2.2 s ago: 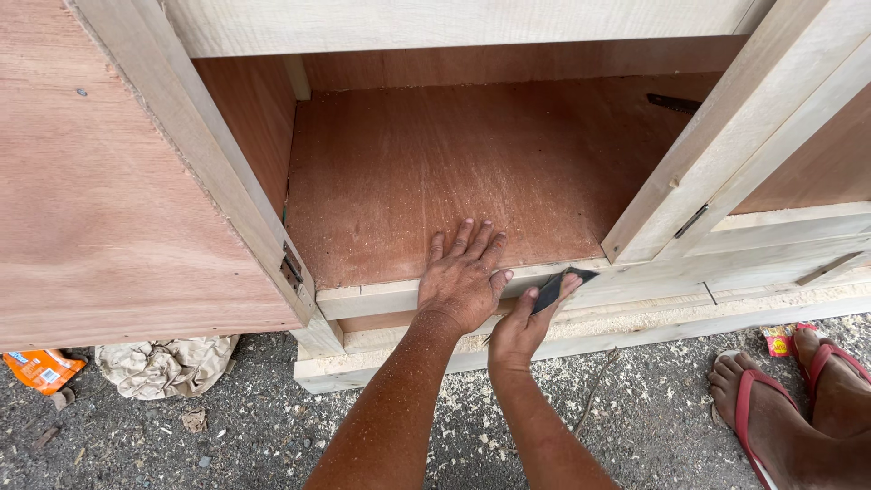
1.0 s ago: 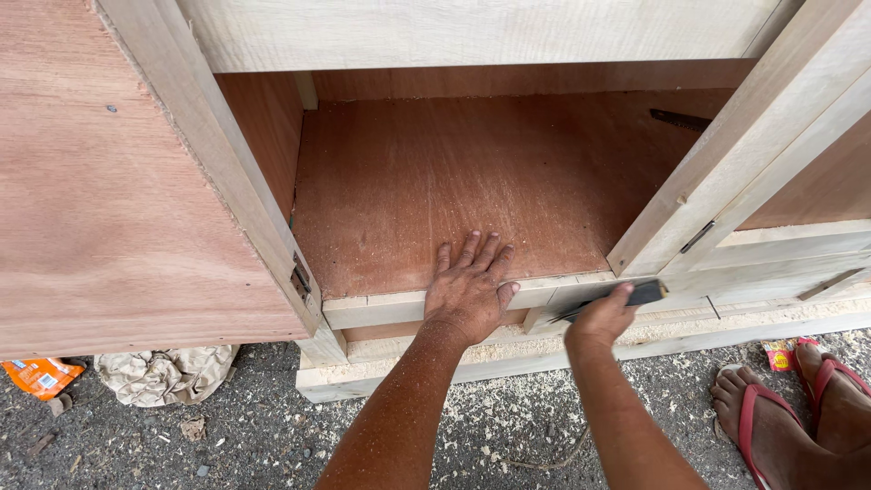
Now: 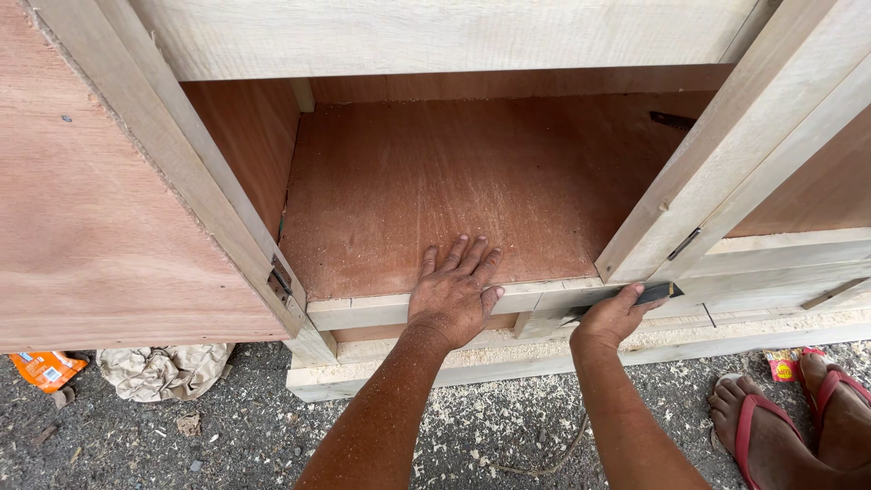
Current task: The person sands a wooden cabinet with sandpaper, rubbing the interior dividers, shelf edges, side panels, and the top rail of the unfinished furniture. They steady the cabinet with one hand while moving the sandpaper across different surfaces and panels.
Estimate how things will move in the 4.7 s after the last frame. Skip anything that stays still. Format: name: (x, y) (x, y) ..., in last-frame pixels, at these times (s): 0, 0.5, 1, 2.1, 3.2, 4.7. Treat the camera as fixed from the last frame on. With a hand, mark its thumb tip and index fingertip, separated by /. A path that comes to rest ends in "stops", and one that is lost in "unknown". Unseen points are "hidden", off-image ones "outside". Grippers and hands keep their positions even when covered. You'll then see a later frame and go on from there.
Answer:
dark grey sandpaper sheet: (630, 298) (594, 304) (493, 307) (445, 326) (477, 318) (542, 298)
left hand: (501, 288)/(496, 248) (504, 285)/(499, 247) (480, 268)/(477, 250) (449, 247)/(445, 258) (456, 244)/(445, 256) (445, 243)/(434, 254)
right hand: (635, 283)/(660, 292) (604, 287)/(611, 281) (499, 298)/(488, 287) (476, 307)/(456, 289) (505, 302)/(478, 286) (532, 276)/(577, 286)

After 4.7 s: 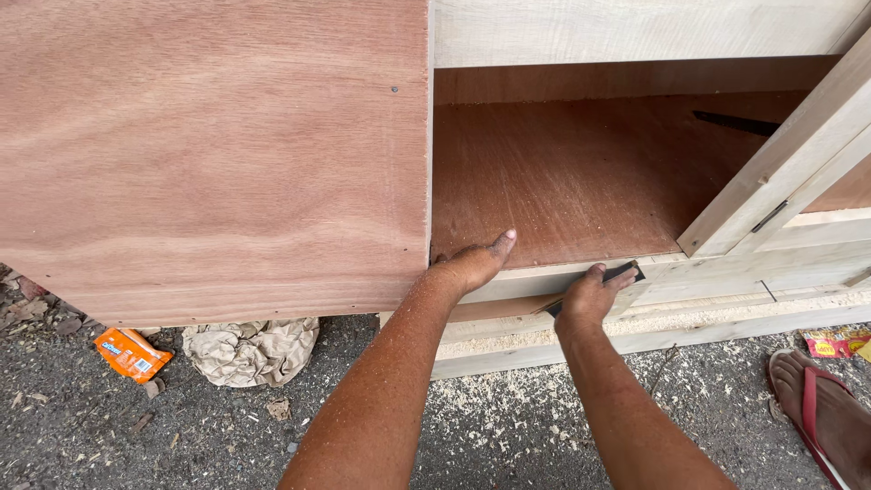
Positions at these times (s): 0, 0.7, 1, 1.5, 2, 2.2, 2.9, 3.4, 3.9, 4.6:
dark grey sandpaper sheet: (599, 286) (541, 288) (622, 285) (611, 274) (604, 281) (510, 301) (480, 309) (504, 304) (494, 322) (481, 293)
left hand: (512, 234)/(490, 248) (507, 233)/(487, 250) (506, 232)/(487, 250) (504, 231)/(487, 251) (502, 229)/(496, 254) (502, 227)/(496, 252) (488, 228)/(479, 251) (468, 290)/(458, 280) (486, 320)/(479, 306) (515, 294)/(500, 281)
right hand: (591, 264)/(630, 274) (531, 273)/(573, 269) (622, 259)/(662, 270) (597, 255)/(648, 246) (577, 276)/(630, 254) (484, 316)/(514, 272) (474, 326)/(475, 301) (538, 277)/(520, 270) (503, 273)/(504, 246) (511, 254)/(513, 258)

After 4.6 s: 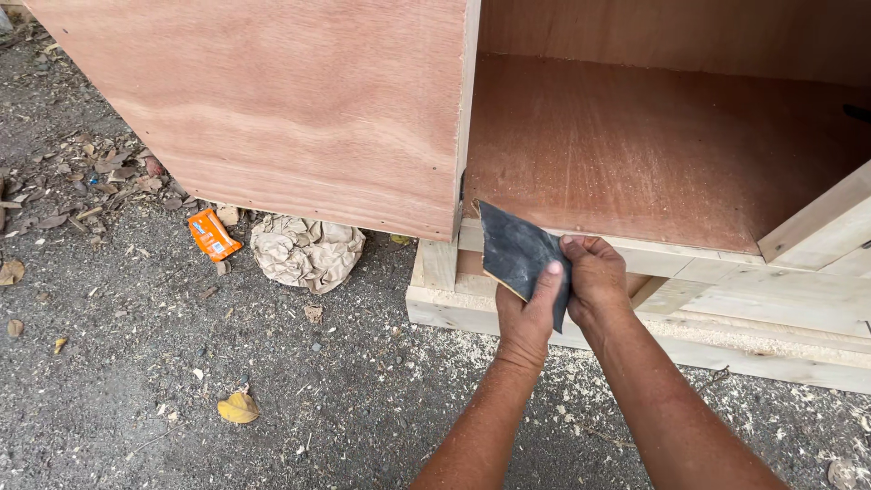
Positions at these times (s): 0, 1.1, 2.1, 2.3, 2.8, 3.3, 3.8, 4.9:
dark grey sandpaper sheet: (523, 259) (436, 258) (449, 280) (458, 275) (440, 264) (461, 272) (465, 271) (452, 271)
left hand: (555, 265)/(546, 252) (448, 243)/(397, 244) (454, 263)/(433, 275) (484, 267)/(439, 275) (469, 267)/(411, 260) (453, 256)/(445, 269) (465, 252)/(457, 223) (437, 254)/(441, 224)
right hand: (565, 227)/(566, 232) (528, 261)/(542, 209) stops

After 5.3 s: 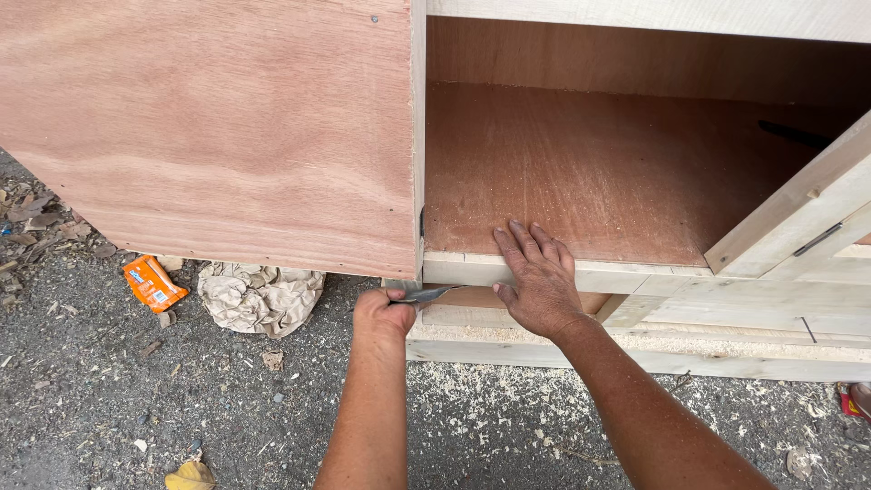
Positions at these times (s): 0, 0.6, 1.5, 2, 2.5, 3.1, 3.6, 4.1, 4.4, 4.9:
dark grey sandpaper sheet: (411, 297) (400, 291) (456, 290) (329, 276) (309, 271) (314, 262) (328, 262) (298, 256) (192, 247) (190, 261)
left hand: (402, 280)/(400, 253) (389, 284)/(385, 266) (474, 296)/(422, 275) (329, 252)/(329, 263) (306, 255)/(324, 264) (316, 246)/(300, 267) (320, 233)/(294, 260) (296, 225)/(258, 251) (168, 224)/(164, 247) (160, 237)/(204, 233)
right hand: (496, 289)/(498, 231) (495, 287)/(499, 231) (495, 287)/(500, 227) (491, 287)/(495, 225) (496, 295)/(504, 229) (491, 281)/(509, 227) (453, 142)/(501, 110) (465, 160)/(496, 126) stops

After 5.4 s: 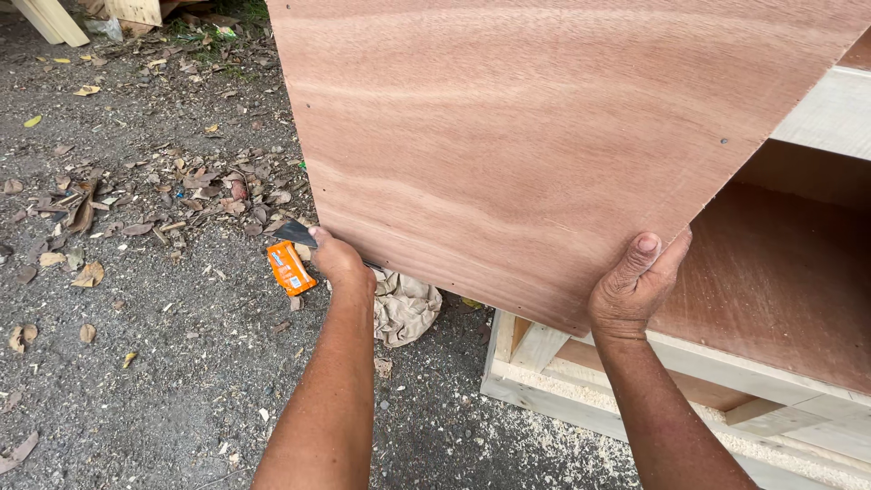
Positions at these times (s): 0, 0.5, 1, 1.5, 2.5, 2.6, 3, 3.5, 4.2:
dark grey sandpaper sheet: (310, 240) (324, 242) (382, 272) (378, 262) (382, 264) (337, 251) (367, 270) (338, 260) (386, 276)
left hand: (304, 217)/(324, 222) (319, 213)/(297, 219) (379, 253)/(400, 250) (373, 239)/(358, 246) (383, 244)/(369, 245) (336, 233)/(349, 231) (351, 246)/(370, 245) (325, 237)/(349, 228) (390, 262)/(414, 245)
right hand: (645, 240)/(671, 207) (610, 240)/(696, 215) (531, 246)/(510, 223) (530, 246)/(512, 224) (531, 249)/(521, 228) (527, 250)/(520, 228) (531, 248)/(524, 229) (530, 252)/(521, 231) (552, 265)/(537, 241)

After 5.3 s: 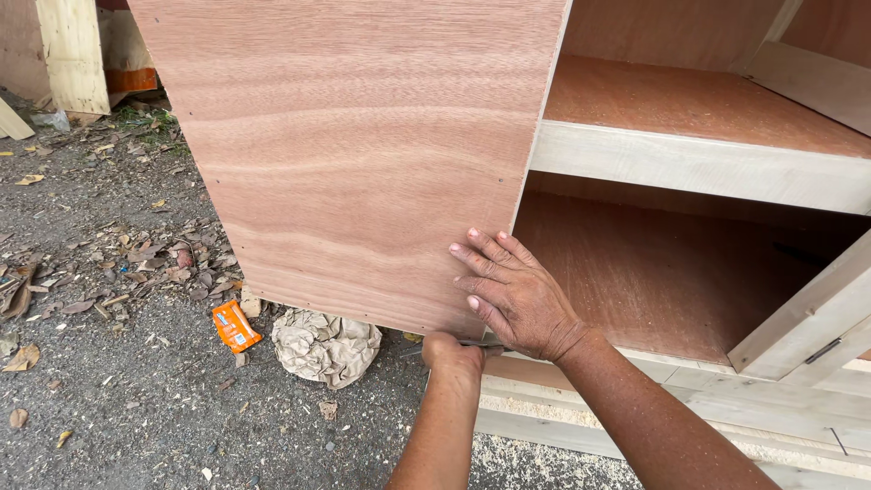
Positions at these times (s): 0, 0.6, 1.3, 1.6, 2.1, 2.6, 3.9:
dark grey sandpaper sheet: (465, 346) (376, 316) (314, 289) (456, 299) (484, 325) (475, 321) (484, 253)
left hand: (423, 318)/(444, 296) (374, 304)/(355, 326) (334, 270)/(296, 270) (491, 321)/(475, 273) (480, 351)/(522, 317) (479, 347)/(514, 314) (485, 286)/(524, 248)
right hand: (471, 299)/(460, 284) (465, 276)/(457, 259) (487, 284)/(473, 264) (532, 277)/(524, 239) (583, 272)/(588, 234) (609, 276)/(616, 239) (577, 287)/(575, 259)

